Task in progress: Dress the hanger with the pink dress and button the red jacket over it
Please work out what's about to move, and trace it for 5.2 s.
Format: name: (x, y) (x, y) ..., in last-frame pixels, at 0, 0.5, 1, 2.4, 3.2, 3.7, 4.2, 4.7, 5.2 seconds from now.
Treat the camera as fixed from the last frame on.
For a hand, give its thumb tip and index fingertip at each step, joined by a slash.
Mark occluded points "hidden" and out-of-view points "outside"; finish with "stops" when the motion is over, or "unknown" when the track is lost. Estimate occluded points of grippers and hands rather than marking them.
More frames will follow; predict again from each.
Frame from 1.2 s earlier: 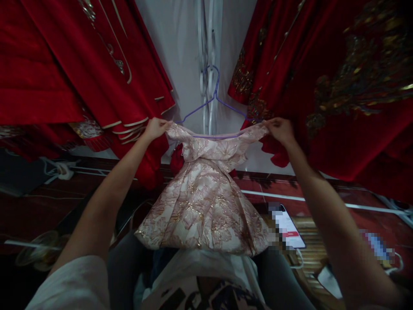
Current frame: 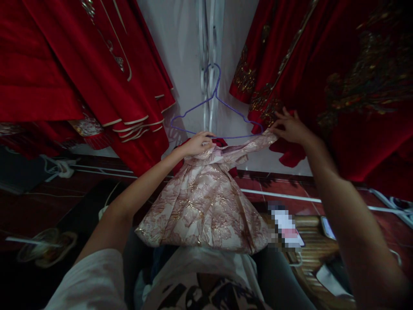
red jacket with ornate buttons: (219, 143) (219, 143) (219, 143) (219, 143) (198, 130) (195, 133) (210, 129) (211, 128) (208, 140)
pink brocade dress: (205, 195) (205, 197) (204, 196) (205, 195) (203, 196) (202, 206) stops
purple wire hanger: (214, 104) (215, 103) (215, 103) (216, 102) (214, 101) (211, 103) (212, 101) (212, 101) (212, 96)
left hand: (215, 145)/(214, 148) (219, 143)/(220, 147) (167, 130)/(170, 136) (170, 131)/(172, 136) (191, 122)/(191, 123) (182, 117)/(185, 116) (187, 121)/(187, 116) (189, 124)/(188, 118) (205, 136)/(205, 135)
right hand: (271, 130)/(271, 131) (255, 109)/(252, 107) (250, 109)/(248, 109) (247, 112)/(246, 114) (242, 113)/(249, 123) (218, 134)/(222, 129) (238, 117)/(238, 110) (259, 120)/(268, 118) (209, 131)/(213, 136)

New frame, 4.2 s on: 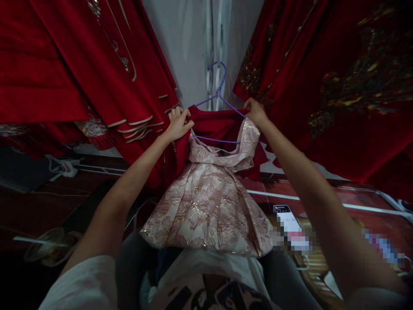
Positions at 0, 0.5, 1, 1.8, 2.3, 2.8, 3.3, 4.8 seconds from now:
red jacket with ornate buttons: (214, 129) (215, 129) (213, 141) stops
left hand: (192, 121)/(192, 117) (194, 124)/(193, 119) (210, 136)/(211, 135) (212, 146)/(210, 140) (217, 145)/(214, 140) (216, 145)/(214, 140) (216, 144)/(217, 141) (195, 155)/(195, 153)
right hand: (243, 117)/(243, 110) (266, 120)/(275, 118) (215, 131)/(218, 137) (217, 143)/(218, 138) (221, 141)/(221, 138) (218, 143)/(219, 136) (217, 142)/(219, 136) (203, 161)/(206, 157)

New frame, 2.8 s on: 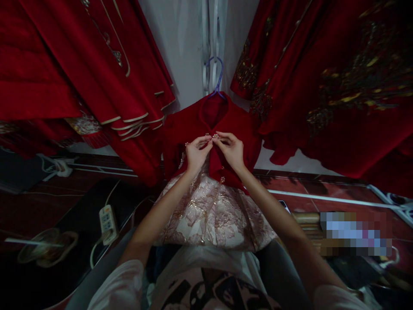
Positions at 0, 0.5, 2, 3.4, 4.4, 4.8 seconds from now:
left hand: (213, 142)/(211, 137) (214, 142)/(215, 139) (192, 153)/(192, 151) (193, 153)/(190, 150) (194, 160)/(192, 149) (190, 168)/(189, 163)
right hand: (215, 140)/(216, 134) (215, 139)/(216, 133) (201, 159)/(204, 154) (194, 150)/(196, 149) (199, 147)/(197, 148) (207, 170)/(210, 166)

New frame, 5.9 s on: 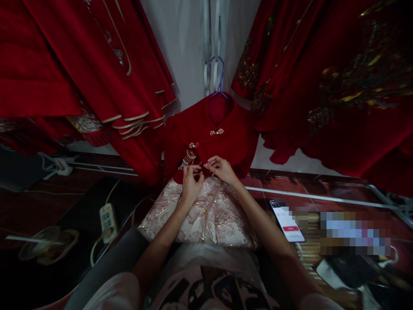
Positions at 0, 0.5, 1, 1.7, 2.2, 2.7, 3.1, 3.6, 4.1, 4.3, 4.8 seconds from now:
left hand: (202, 174)/(202, 168) (203, 170)/(201, 165) (204, 168)/(203, 165) (199, 168)/(195, 162) (203, 170)/(201, 168) (205, 170)/(202, 169) (198, 158)/(196, 156) (194, 147)/(195, 146) (210, 138)/(211, 134) (216, 136)/(216, 132) (214, 131)/(216, 130)
right hand: (205, 166)/(208, 163) (206, 166)/(205, 163) (207, 164)/(204, 162) (214, 157)/(216, 157) (212, 163)/(212, 160) (207, 169)/(207, 166) (211, 170)/(210, 167) (213, 171)/(210, 168) (218, 175)/(215, 173) (221, 175)/(218, 173) (224, 133)/(221, 132)

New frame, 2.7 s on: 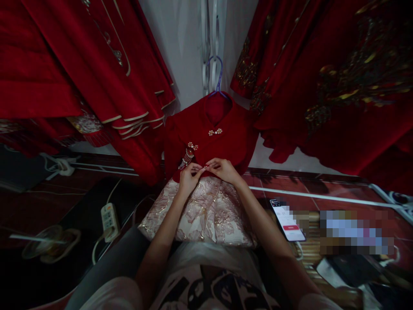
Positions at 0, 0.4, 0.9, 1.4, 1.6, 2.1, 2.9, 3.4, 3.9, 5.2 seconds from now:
red jacket with ornate buttons: (210, 139) (211, 139) (211, 139) (212, 141) (214, 141) (215, 140) (215, 113) (214, 124) (217, 141) (217, 141)
pink brocade dress: (205, 207) (205, 207) (205, 207) (205, 207) (205, 207) (205, 207) (205, 207) (205, 207) (208, 189) (207, 197)
left hand: (204, 169)/(202, 168) (197, 158)/(196, 156) (193, 147)/(194, 145) (209, 138)/(210, 134) (215, 135)/(215, 131) (213, 131)/(215, 129) (171, 111)/(168, 104) (174, 119)/(171, 118) (180, 108)/(179, 111) (222, 151)/(221, 150)
right hand: (207, 169)/(206, 166) (210, 169)/(209, 167) (212, 170)/(210, 167) (217, 174)/(215, 172) (220, 174)/(217, 172) (222, 133)/(220, 131) (251, 115)/(255, 105) (258, 101)/(254, 113) (253, 106)/(252, 124) (245, 138)/(246, 142)

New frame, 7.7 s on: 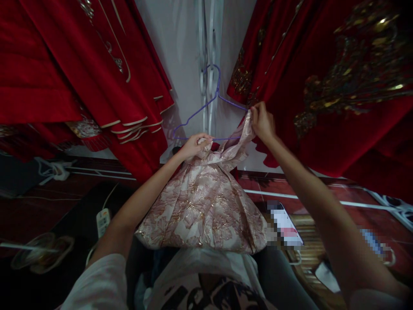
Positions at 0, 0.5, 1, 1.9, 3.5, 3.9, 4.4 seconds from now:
red jacket with ornate buttons: (215, 146) (215, 146) (215, 146) (215, 146) (199, 130) (209, 123) (209, 126)
left hand: (212, 139)/(211, 142) (166, 134)/(168, 138) (173, 124)/(174, 127) (177, 129)/(177, 129) (190, 121)/(181, 121) (174, 126)/(170, 123) (178, 129)/(175, 127)
right hand: (255, 109)/(253, 106) (249, 110)/(251, 106) (248, 112)/(249, 109) (250, 111)/(248, 110) (218, 127)/(224, 125) (252, 112)/(251, 106) (264, 137)/(266, 131)

